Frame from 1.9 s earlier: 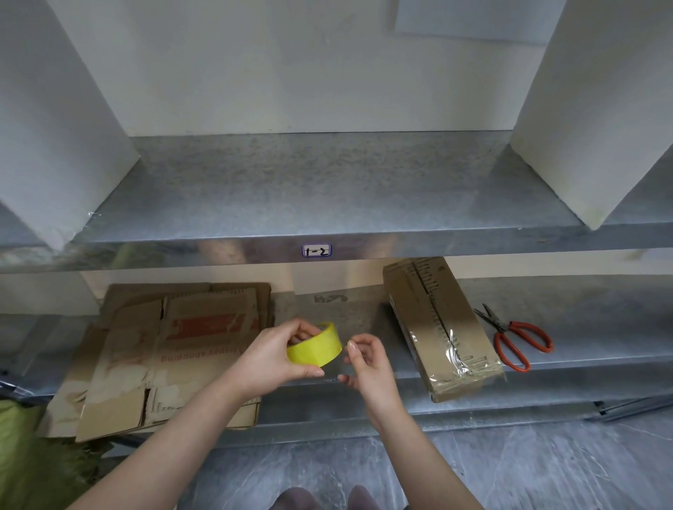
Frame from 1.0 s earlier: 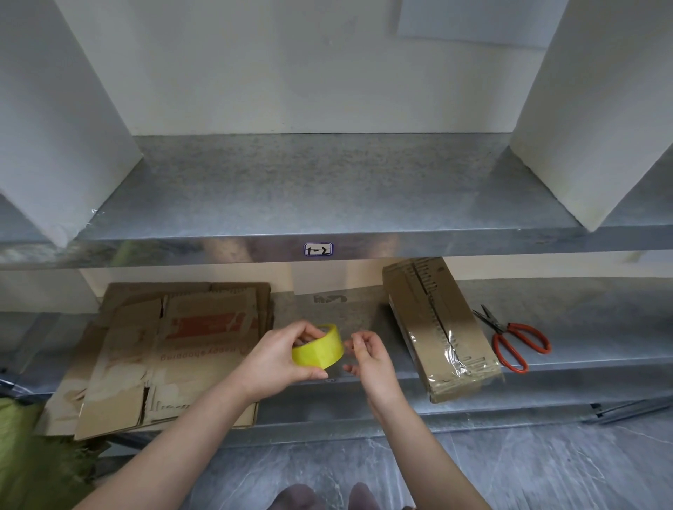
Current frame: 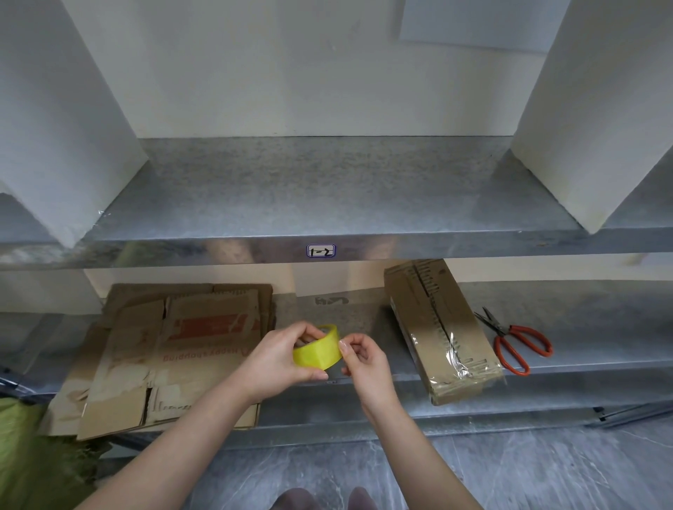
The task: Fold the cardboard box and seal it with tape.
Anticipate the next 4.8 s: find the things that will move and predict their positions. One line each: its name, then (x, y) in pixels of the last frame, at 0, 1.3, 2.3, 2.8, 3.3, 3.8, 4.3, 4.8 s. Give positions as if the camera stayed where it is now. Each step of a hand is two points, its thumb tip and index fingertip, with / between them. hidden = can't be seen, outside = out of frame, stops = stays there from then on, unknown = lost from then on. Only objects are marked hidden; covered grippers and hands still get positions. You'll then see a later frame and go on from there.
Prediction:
yellow tape roll: (318, 348) (314, 344) (298, 348) (306, 349) (306, 345) (305, 346) (298, 345) (298, 345)
left hand: (330, 378)/(324, 338) (326, 371)/(321, 332) (314, 380)/(320, 333) (309, 375)/(325, 342) (311, 366)/(324, 336) (312, 367)/(323, 337) (355, 368)/(357, 333) (461, 404)/(444, 359)
right hand: (339, 344)/(340, 344) (333, 354)/(330, 359) (336, 362)/(335, 364) (351, 369)/(350, 372) (360, 365)/(356, 369) (354, 362)/(358, 362) (366, 372)/(362, 351) (499, 385)/(490, 356)

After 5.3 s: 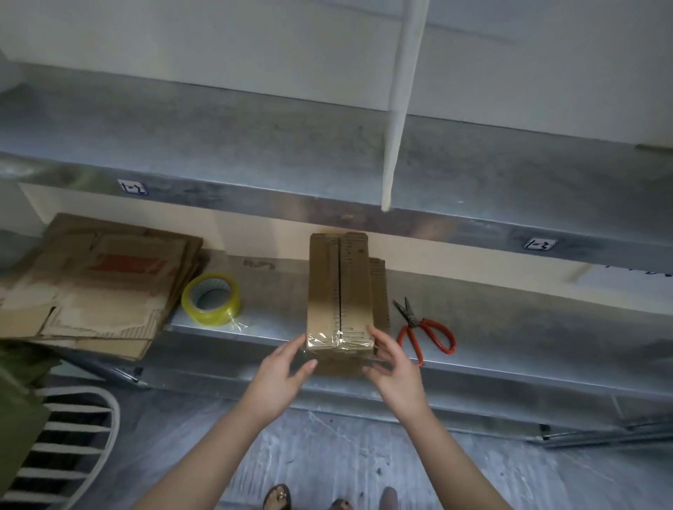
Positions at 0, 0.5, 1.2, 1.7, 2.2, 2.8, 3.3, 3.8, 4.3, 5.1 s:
small taped cardboard box: (342, 298) (340, 298) (340, 296) (338, 297) (339, 297) (342, 316) (331, 300) (352, 304) (348, 304) (342, 296)
left hand: (314, 360)/(308, 331) (320, 345)/(302, 332) (306, 351)/(321, 319) (324, 340)/(330, 312) (323, 338)/(311, 297) (310, 301)/(291, 251) (295, 314)/(272, 267) (311, 335)/(294, 256) (343, 367)/(328, 304) (326, 357)/(327, 304)
right hand: (363, 370)/(365, 327) (351, 351)/(363, 328) (362, 356)/(361, 328) (345, 347)/(357, 326) (354, 339)/(364, 314) (367, 355)/(386, 318) (366, 338)/(402, 315) (402, 315)/(429, 318) (356, 337)/(379, 305) (342, 361)/(364, 304)

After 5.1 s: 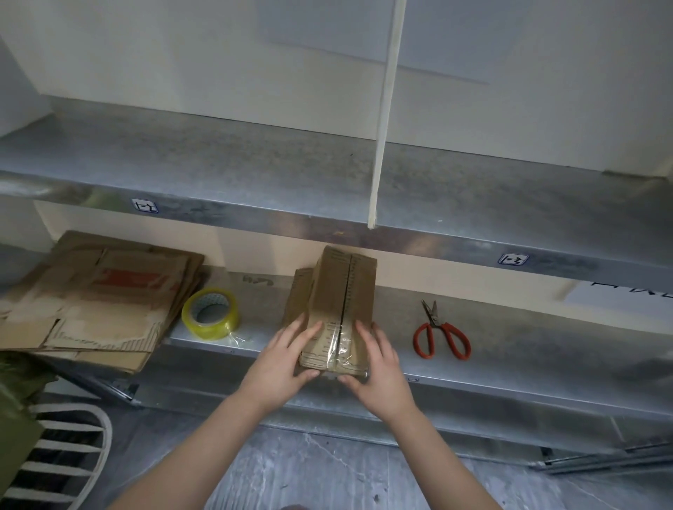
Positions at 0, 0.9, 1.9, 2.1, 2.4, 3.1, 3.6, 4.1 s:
yellow tape roll: (210, 313) (210, 313) (210, 313) (210, 313) (211, 312) (201, 307) (212, 335) (283, 394)
small taped cardboard box: (336, 311) (346, 327) stops
left hand: (320, 370)/(322, 318) (332, 387)/(327, 331) (191, 338)/(197, 304) (196, 338)/(206, 315) (200, 335)/(209, 321) (196, 315)/(204, 295) (209, 357)/(217, 321) (299, 425)/(299, 380)
right hand: (335, 374)/(358, 319) (345, 391)/(368, 336) (226, 343)/(240, 316) (237, 344)/(252, 326) (241, 339)/(245, 336) (241, 318)/(244, 317) (257, 348)/(263, 345) (351, 394)/(353, 399)

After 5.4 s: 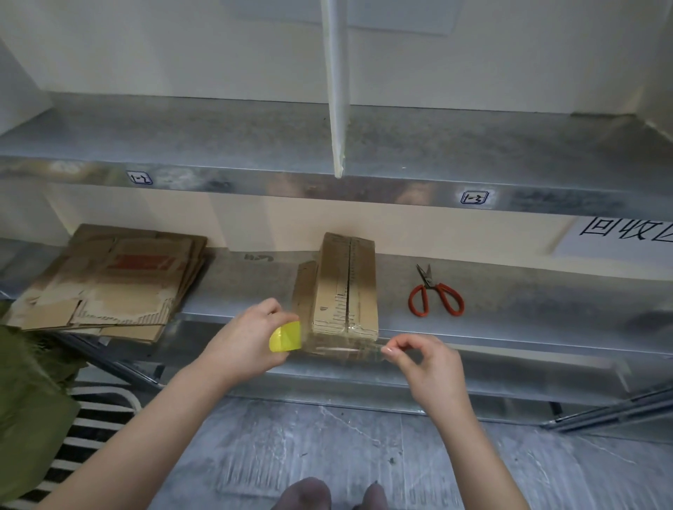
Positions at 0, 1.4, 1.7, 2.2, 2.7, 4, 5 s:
yellow tape roll: (284, 336) (288, 341) (286, 343) (291, 343) (280, 330) (272, 318) (283, 333)
small taped cardboard box: (342, 294) (342, 294) (336, 295) (341, 293) (329, 279) (332, 287) (332, 287)
red-handled scissors: (433, 292) (433, 292) (433, 292) (433, 292) (433, 292) (433, 292) (431, 309)
left hand: (292, 350)/(301, 313) (304, 340)/(317, 304) (303, 340)/(315, 306) (303, 350)/(300, 311) (291, 340)/(285, 314) (283, 331)/(275, 306) (296, 348)/(286, 322)
right hand: (380, 348)/(384, 354) (376, 334)/(376, 333) (369, 344)/(368, 329) (364, 323)/(377, 303) (351, 319)/(364, 297) (385, 310)/(393, 291) (437, 314)/(449, 315)

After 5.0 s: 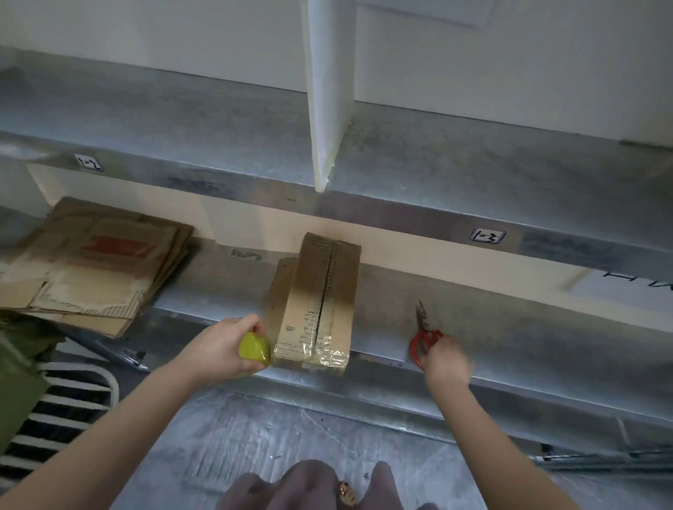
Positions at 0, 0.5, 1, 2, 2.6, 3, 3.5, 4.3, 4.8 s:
yellow tape roll: (253, 348) (230, 361) (235, 351) (235, 349) (235, 342) (237, 342) (238, 343) (236, 346) (197, 323)
small taped cardboard box: (318, 303) (318, 303) (318, 303) (318, 303) (318, 303) (318, 303) (318, 303) (313, 304) (307, 291)
red-handled scissors: (425, 336) (364, 405) (249, 423) (245, 417) (295, 427) (404, 398) (389, 328) stops
left hand: (264, 368)/(258, 337) (249, 371)/(248, 337) (241, 364)/(243, 333) (241, 364)/(242, 333) (241, 359)/(240, 328) (244, 360)/(239, 329) (249, 359)/(239, 329) (245, 363)/(244, 332) (205, 338)/(207, 312)
right hand: (430, 345)/(443, 347) (352, 424)/(373, 408) (235, 418)/(244, 423) (235, 414)/(235, 423) (273, 452)/(306, 417) (389, 412)/(412, 391) (387, 340)/(401, 323) (307, 361)/(328, 338) (302, 345)/(324, 323)

